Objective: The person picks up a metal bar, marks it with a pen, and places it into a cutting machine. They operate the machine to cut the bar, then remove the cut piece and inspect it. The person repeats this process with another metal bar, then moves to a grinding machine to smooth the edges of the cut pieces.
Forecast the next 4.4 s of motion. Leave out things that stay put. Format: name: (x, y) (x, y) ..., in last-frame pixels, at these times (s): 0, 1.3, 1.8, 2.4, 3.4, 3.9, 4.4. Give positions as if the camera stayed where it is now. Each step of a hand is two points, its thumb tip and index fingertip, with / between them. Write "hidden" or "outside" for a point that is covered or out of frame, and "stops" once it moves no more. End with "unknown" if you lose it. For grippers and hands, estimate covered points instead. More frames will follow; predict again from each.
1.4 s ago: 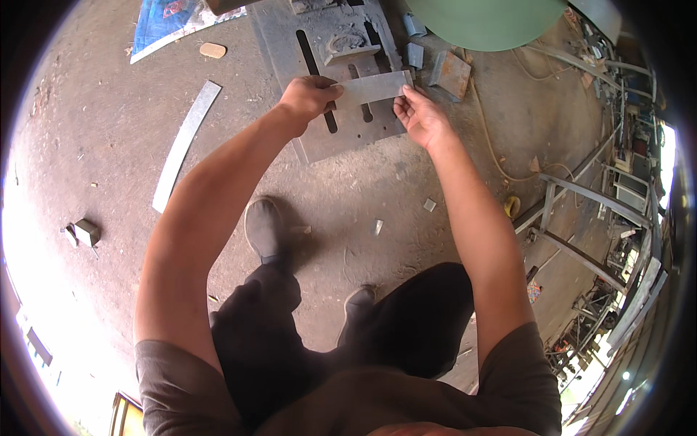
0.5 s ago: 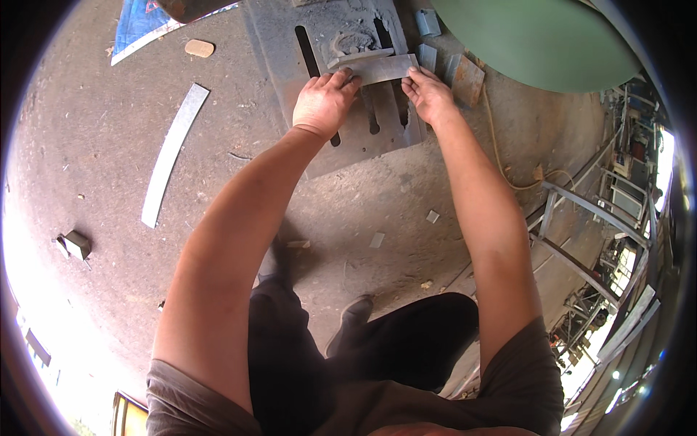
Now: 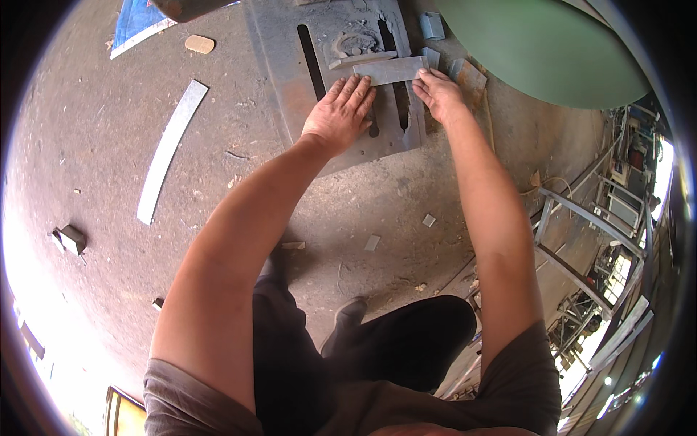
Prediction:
chop saw head with green disc and lever handle: (539, 46) (539, 46) (563, 57) (623, 99) (516, 233) (505, 199) (497, 150)
left hand: (368, 120)/(371, 88) (357, 92)/(366, 77) (365, 89)/(365, 82) (355, 91)/(366, 72) (359, 84)/(368, 70) (357, 86)/(368, 71) (364, 89)/(372, 72)
right hand: (419, 71)/(420, 69) (533, 139)/(537, 128) unknown

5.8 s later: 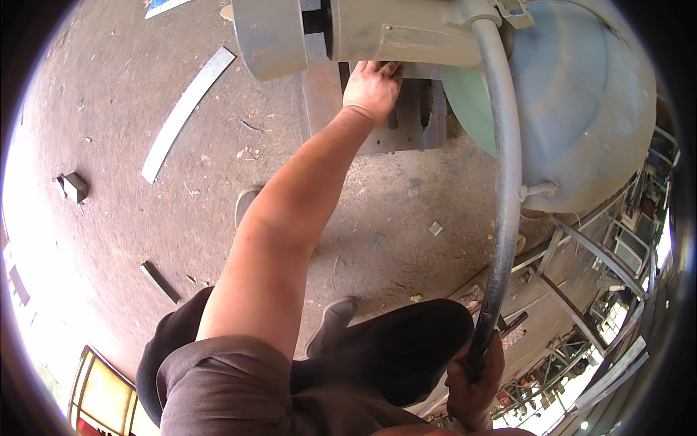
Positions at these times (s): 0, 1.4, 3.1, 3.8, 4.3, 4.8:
chop saw head with green disc and lever handle: (523, 98) (525, 103) (517, 106) (520, 109) (528, 105) (536, 106)
left hand: (392, 84)/(396, 69) (389, 87)/(389, 84) (399, 79)/(399, 71) (408, 94)/(401, 85) (395, 86)/(396, 82) (428, 97)/(432, 98)
right hand: (451, 366)/(495, 328) (450, 370)/(490, 326) (442, 348)/(455, 329) (439, 357)/(453, 345) (450, 368)/(465, 356) (461, 374)/(476, 362)

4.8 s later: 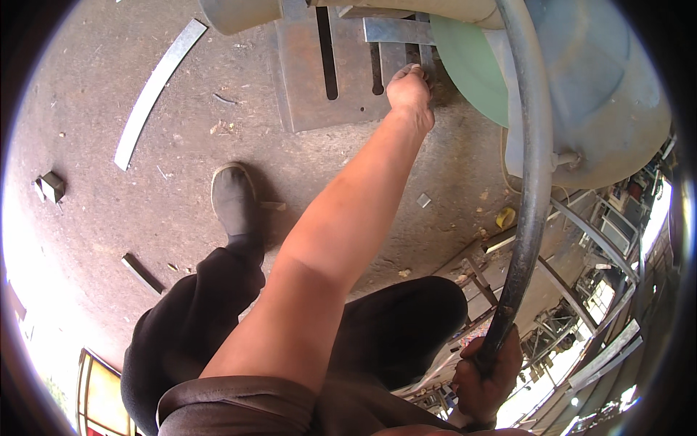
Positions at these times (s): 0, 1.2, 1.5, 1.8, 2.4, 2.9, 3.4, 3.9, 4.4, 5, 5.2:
chop saw head with green disc and lever handle: (539, 74) (490, 93) (458, 91) (462, 78) (491, 83) (521, 80) (525, 84) (527, 85) (527, 83) stops
left hand: (416, 63)/(420, 65) (365, 45)/(375, 34) (363, 36)/(371, 24) (372, 38)/(385, 26) (376, 43)/(379, 32) (376, 44)/(379, 36) (374, 44)/(382, 28) (378, 40)/(382, 15) (369, 46)/(373, 31) (363, 42)/(382, 25) (370, 42)/(371, 22)
right hand: (462, 360)/(476, 345) (420, 317)/(452, 293) (414, 321)/(445, 288) (415, 320)/(443, 282) (437, 346)/(474, 302) (451, 349)/(485, 307) (453, 352)/(487, 310) (453, 354)/(489, 312) (453, 353)/(486, 311) (448, 350)/(482, 310) (449, 348)/(481, 309)

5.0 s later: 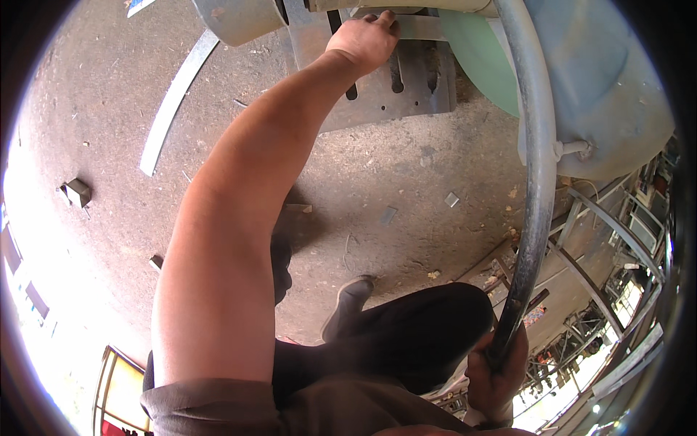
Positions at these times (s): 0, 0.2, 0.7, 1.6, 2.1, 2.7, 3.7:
chop saw head with green disc and lever handle: (547, 68) (549, 67) (549, 67) (506, 76) (464, 66) (472, 63) (481, 59)
left hand: (378, 40)/(395, 22) (385, 40)/(384, 20) (384, 46)/(370, 38) (395, 49)/(391, 36) (378, 36)/(384, 20) (382, 35)/(385, 21) (368, 35)/(365, 30)
right hand: (471, 355)/(507, 314) (472, 354)/(507, 313) (474, 356)/(511, 313) (435, 306)/(469, 273) (425, 291)/(456, 257) (427, 295)/(462, 260) (430, 306)/(464, 268)

